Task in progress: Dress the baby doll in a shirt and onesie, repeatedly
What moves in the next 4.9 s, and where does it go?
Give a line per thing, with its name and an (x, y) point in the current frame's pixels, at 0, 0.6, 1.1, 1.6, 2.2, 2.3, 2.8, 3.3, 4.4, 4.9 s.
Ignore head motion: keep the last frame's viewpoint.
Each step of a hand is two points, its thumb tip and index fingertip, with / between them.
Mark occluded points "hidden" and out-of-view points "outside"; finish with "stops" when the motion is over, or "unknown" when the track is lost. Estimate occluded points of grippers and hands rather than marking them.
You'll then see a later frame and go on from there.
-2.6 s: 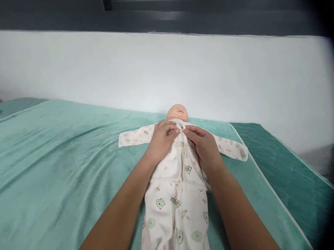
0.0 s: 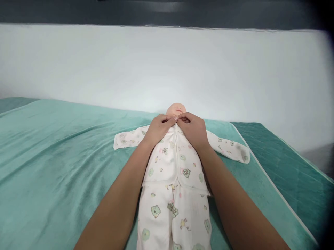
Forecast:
white printed baby shirt: (176, 153) (176, 153) (176, 154) (176, 153) (177, 154) (177, 154) (177, 153) (180, 150) stops
left hand: (177, 118)/(176, 124) (174, 122)/(176, 124) (171, 124)/(171, 124) (171, 125)/(176, 121) (169, 122)/(177, 120) (168, 122)/(177, 120) (170, 140)/(172, 142) (181, 152)/(181, 155) (183, 150)/(183, 156) (184, 152)/(182, 160)
right hand: (179, 119)/(176, 120) (181, 120)/(178, 120) (180, 121)/(177, 121) (182, 118)/(179, 120) (182, 121)/(176, 122) (182, 124)/(176, 124) (193, 152)/(191, 148) (183, 155)/(186, 158) (184, 157)/(182, 151) (180, 159)/(178, 151)

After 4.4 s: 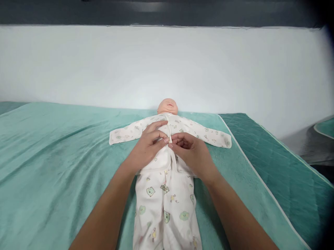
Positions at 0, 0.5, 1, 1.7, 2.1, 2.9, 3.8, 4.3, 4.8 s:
left hand: (169, 139)/(170, 144) (171, 141)/(169, 148) (167, 140)/(169, 148) (167, 139)/(166, 150) (168, 139)/(169, 145) (166, 138)/(169, 132) (164, 136)/(170, 124) (144, 132)/(146, 123) (115, 143)/(113, 131)
right hand: (170, 144)/(170, 140) (168, 147)/(167, 141) (167, 148)/(165, 138) (167, 150)/(164, 141) (173, 144)/(169, 140) (173, 141)/(172, 139) (172, 138)/(168, 129) (192, 135)/(193, 126) (222, 147)/(223, 140)

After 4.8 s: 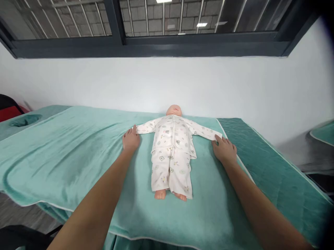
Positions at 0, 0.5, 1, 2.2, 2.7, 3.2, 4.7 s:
white printed baby pants: (171, 170) (171, 170) (171, 170) (168, 162) (168, 167) (170, 166) (172, 170)
left hand: (136, 134)/(135, 125) (130, 136)/(130, 128) (132, 135)/(133, 130) (138, 146)/(137, 142) stops
right hand: (214, 140)/(216, 135) (218, 136)/(216, 131) (218, 137)/(216, 134) (170, 184)/(167, 178) (168, 190)/(165, 187) (160, 198)/(155, 198) (207, 167)/(206, 162)

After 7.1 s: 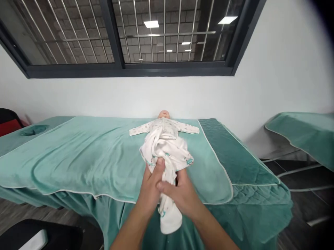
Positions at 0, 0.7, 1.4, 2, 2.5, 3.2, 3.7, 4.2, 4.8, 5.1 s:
white onesie with teal print: (166, 160) (201, 145) (199, 142) stops
left hand: (162, 159)/(161, 149) (157, 130)/(157, 124) (161, 119)/(163, 117) (161, 119)/(164, 117) (161, 119)/(163, 116) (160, 124)/(162, 122) (162, 121)/(164, 121) (162, 123)/(165, 123) (163, 126)/(163, 128) (163, 128)/(164, 129)
right hand: (158, 185)/(164, 152) (198, 141)/(203, 137) (164, 120)/(164, 118) (163, 121)/(163, 119) (164, 120)/(165, 118) (166, 125)/(164, 122) (164, 125)/(162, 121) (166, 125)/(164, 123) (164, 127)/(165, 128) (164, 127)/(164, 128)

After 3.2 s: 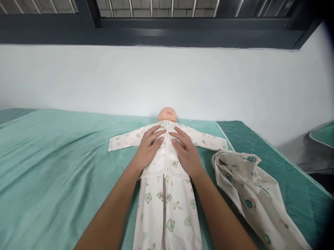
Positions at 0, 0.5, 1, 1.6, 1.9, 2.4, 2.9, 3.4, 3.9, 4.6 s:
white printed baby shirt: (168, 149) (166, 149) (167, 149) (168, 151) (167, 152) (167, 152) (166, 152) (167, 152) (167, 152) (151, 154)
left hand: (163, 138)/(167, 132) (167, 132)/(170, 130) (167, 135)/(172, 134) (170, 145)/(170, 148) (170, 148)/(170, 150) (168, 149)/(170, 151) (166, 149)/(169, 151) (170, 148)/(172, 145) (169, 146)/(167, 146) (151, 132)/(148, 133)
right hand: (174, 141)/(170, 134) (171, 140)/(166, 131) (174, 140)/(171, 137) (172, 145)/(172, 148) (171, 147)/(171, 147) (172, 147)/(171, 149) (171, 147)/(171, 148) (172, 147)/(170, 148) (172, 145)/(173, 146) (182, 137)/(183, 134)

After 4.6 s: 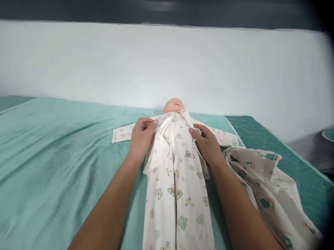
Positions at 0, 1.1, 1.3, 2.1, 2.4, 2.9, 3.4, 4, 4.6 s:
white printed baby shirt: (159, 146) (146, 153) (145, 150) (143, 153) (145, 154) (143, 153) (144, 153) (151, 147) (145, 154)
baby doll: (174, 148) (174, 148) (174, 148) (174, 148) (174, 148) (168, 145) (170, 145) (183, 142) (172, 143)
white printed baby pants: (176, 191) (176, 191) (176, 191) (176, 191) (176, 191) (176, 191) (176, 191) (187, 182) (178, 183)
left hand: (158, 122)/(155, 124) (152, 121)/(152, 116) (144, 120)/(147, 114) (150, 128)/(155, 119) (144, 132)/(150, 121) (141, 126)/(140, 121) (139, 127)/(140, 124) (131, 132)/(135, 122) (139, 128)/(140, 124)
right hand: (192, 129)/(191, 126) (196, 123)/(194, 121) (199, 121)/(197, 120) (194, 131)/(190, 121) (195, 133)/(194, 127) (151, 127)/(146, 123) (144, 131)/(144, 130) (160, 117)/(155, 117) (193, 118)/(193, 114)

